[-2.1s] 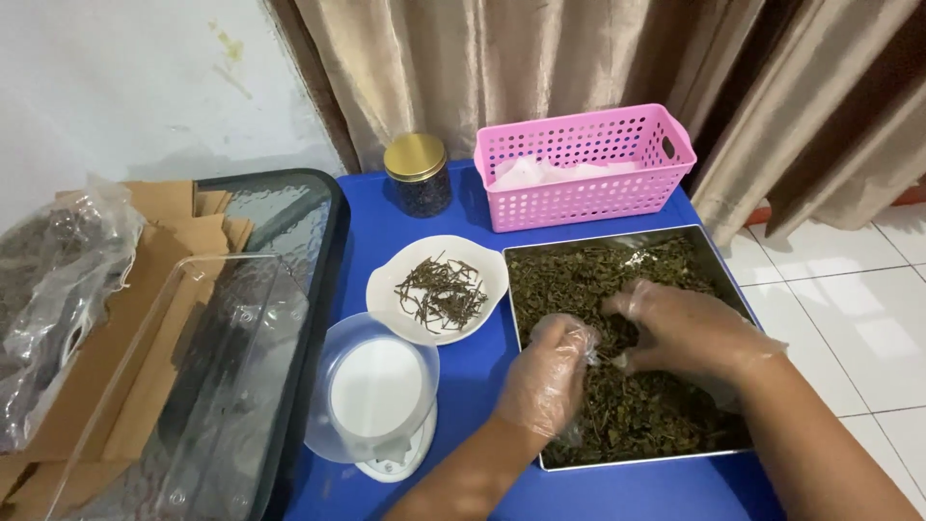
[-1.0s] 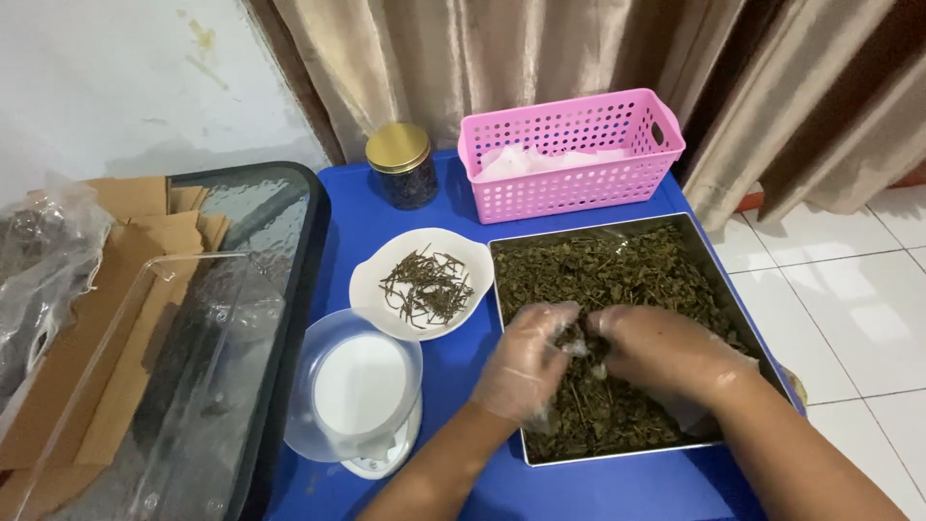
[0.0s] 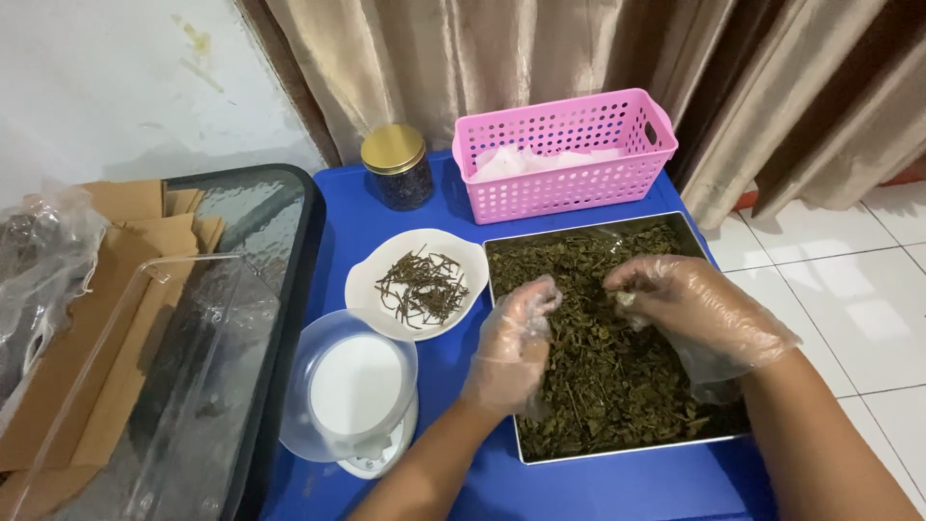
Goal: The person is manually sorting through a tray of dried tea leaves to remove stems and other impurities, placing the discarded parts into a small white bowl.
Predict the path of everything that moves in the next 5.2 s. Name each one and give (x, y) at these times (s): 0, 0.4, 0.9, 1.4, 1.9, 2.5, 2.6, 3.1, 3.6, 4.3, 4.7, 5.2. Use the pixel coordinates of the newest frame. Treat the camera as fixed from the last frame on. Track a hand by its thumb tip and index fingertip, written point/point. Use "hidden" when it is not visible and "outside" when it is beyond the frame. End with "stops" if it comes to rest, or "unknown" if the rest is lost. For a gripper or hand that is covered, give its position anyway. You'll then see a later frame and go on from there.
left hand: (540, 335)/(548, 283) (571, 315)/(574, 293) (579, 374)/(566, 324) (581, 370)/(587, 325) (585, 373)/(589, 333) (582, 370)/(591, 346) (586, 371)/(590, 334) (598, 371)/(596, 318) (570, 342)/(568, 317) (571, 337)/(562, 320) (568, 337)/(571, 313) (551, 358)/(589, 333)
right hand: (625, 307)/(603, 291) (617, 288)/(604, 292) (633, 317)/(625, 316) (637, 292)/(621, 281) (704, 299)/(719, 311) (670, 359)/(677, 334) (670, 352)/(670, 336) (640, 328)/(627, 330) (595, 338)/(580, 325) (610, 303)/(596, 305) (631, 291)/(616, 292) (599, 407)/(600, 424)

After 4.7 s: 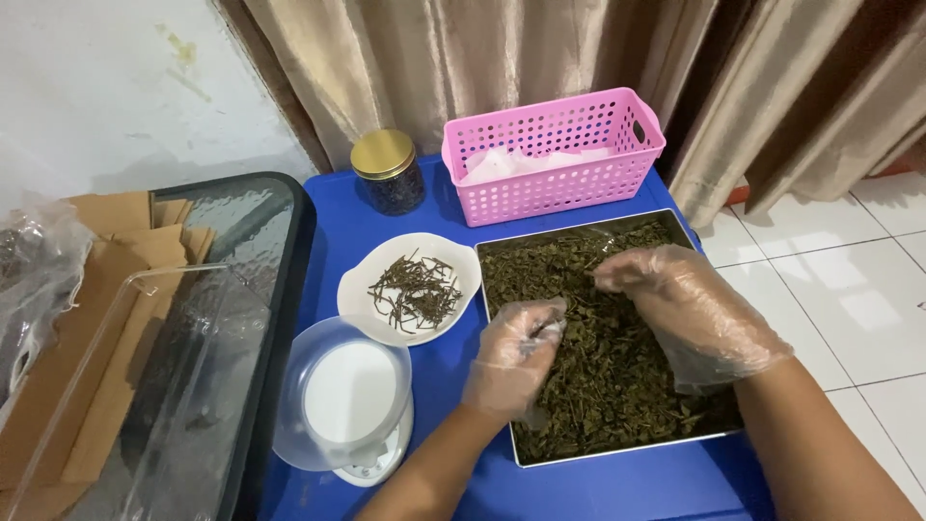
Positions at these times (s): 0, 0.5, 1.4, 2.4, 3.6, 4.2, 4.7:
thin tea stem: hidden hidden hidden hidden hidden (589, 280) (571, 313)
left hand: (560, 336)/(563, 312) (544, 358)/(581, 332) (588, 366)/(584, 347) (614, 443)/(620, 400) (611, 431)/(611, 410) (574, 367)/(586, 355) (573, 338)/(578, 329)
right hand: (621, 289)/(606, 290) (592, 406)/(594, 423) (598, 319)/(601, 328) (574, 322)/(554, 307) (569, 342)/(590, 352) (593, 289)/(589, 295) (580, 321)/(581, 336)

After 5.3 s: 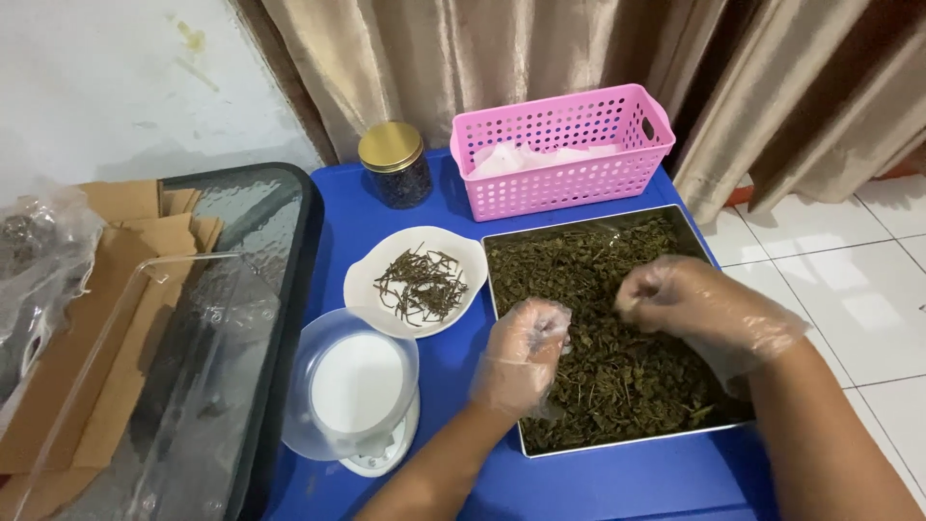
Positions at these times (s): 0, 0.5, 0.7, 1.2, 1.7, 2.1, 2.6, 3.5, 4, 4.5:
thin tea stem: (622, 308) (437, 240) hidden hidden hidden hidden hidden hidden hidden hidden
left hand: (554, 337)/(556, 327) (564, 353)/(583, 356) (572, 362)/(587, 365) (550, 342)/(558, 306) (528, 358)/(567, 294) (564, 343)/(573, 299) (562, 330)/(556, 315) (561, 330)/(563, 323) (536, 337)/(562, 308) (590, 396)/(590, 368)
right hand: (625, 314)/(629, 321) (452, 247)/(435, 242) (430, 238)/(417, 230) (575, 323)/(595, 330) (580, 337)/(579, 330) (571, 335)/(554, 317) (582, 311)/(576, 314) (570, 300)/(576, 312) (597, 291)/(580, 291) (592, 286)/(583, 283)

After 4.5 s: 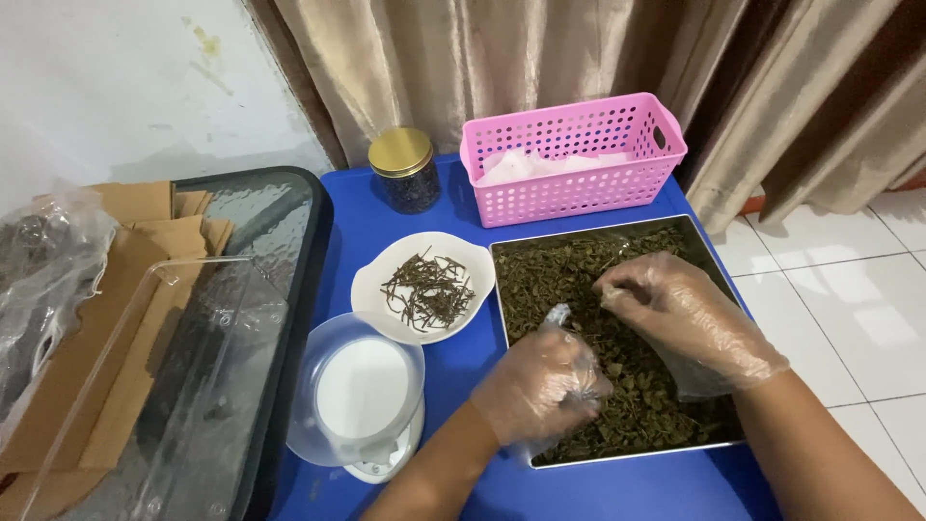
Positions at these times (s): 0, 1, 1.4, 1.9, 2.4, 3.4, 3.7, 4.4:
left hand: (600, 410)/(601, 381) (572, 343)/(581, 333) (555, 339)/(568, 308) (574, 360)/(586, 343) (594, 376)/(594, 380) (589, 355)/(595, 313) (582, 343)/(575, 323) (577, 337)/(566, 349)
right hand: (605, 298)/(595, 294) (594, 335)/(587, 340) (599, 318)/(602, 338) (641, 292)/(624, 290) (617, 319)/(591, 312) (595, 339)/(581, 338) (591, 340)/(586, 345) (582, 328)/(586, 347)

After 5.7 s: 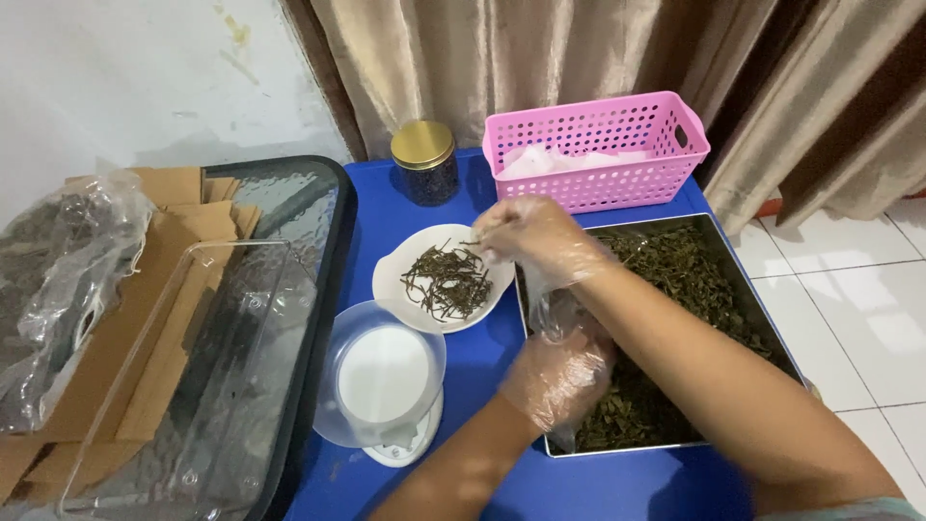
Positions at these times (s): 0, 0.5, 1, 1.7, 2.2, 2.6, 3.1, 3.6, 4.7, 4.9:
left hand: (566, 328)/(574, 337) (605, 378)/(596, 367) (589, 381)/(613, 376) (593, 358)/(594, 311) (595, 357)/(594, 334) (597, 352)/(583, 333) (601, 337)/(585, 323) (571, 321)/(576, 310) (601, 344)/(604, 332) (586, 340)/(599, 329)
right hand: (489, 243)/(478, 232) (477, 232)/(480, 230) (545, 206)/(551, 217) (646, 334)/(628, 350) (654, 296)/(666, 292) (646, 313)/(615, 288) (610, 332)/(591, 316) (641, 281)/(623, 288) (653, 307)/(649, 312) (640, 318)/(627, 315)

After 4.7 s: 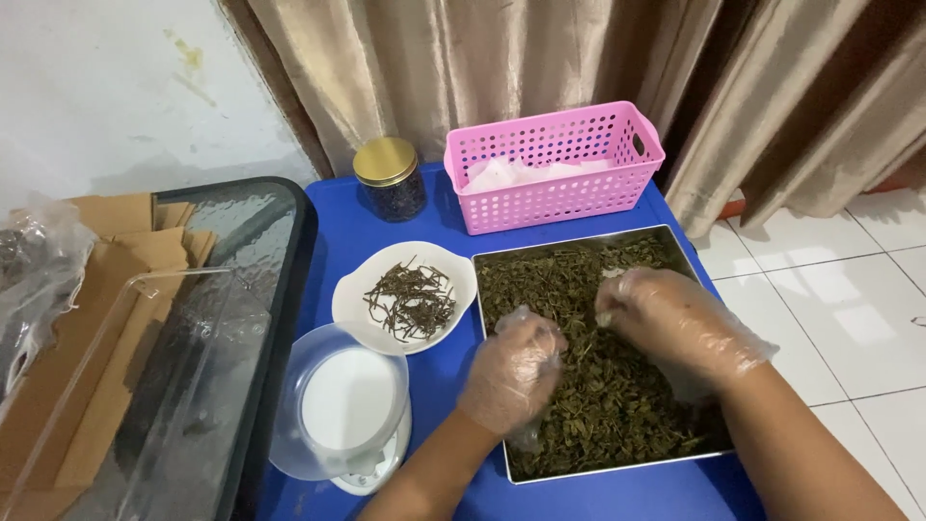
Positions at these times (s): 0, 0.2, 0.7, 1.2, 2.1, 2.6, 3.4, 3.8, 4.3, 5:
left hand: (558, 357)/(561, 345) (544, 354)/(555, 342) (573, 359)/(555, 355) (550, 355)/(552, 356) (569, 356)/(560, 325) (550, 348)/(554, 347) (554, 350)/(556, 349) (554, 350)/(555, 348) (564, 375)/(561, 357) (558, 353)/(557, 353)
right hand: (607, 317)/(604, 323) (595, 329)/(582, 326) (583, 339)/(575, 348) (573, 322)/(571, 337) (576, 325)/(568, 331) (570, 326)/(572, 337) (610, 321)/(593, 335) (583, 366)/(605, 372) (594, 294)/(599, 311) (601, 287)/(592, 290)

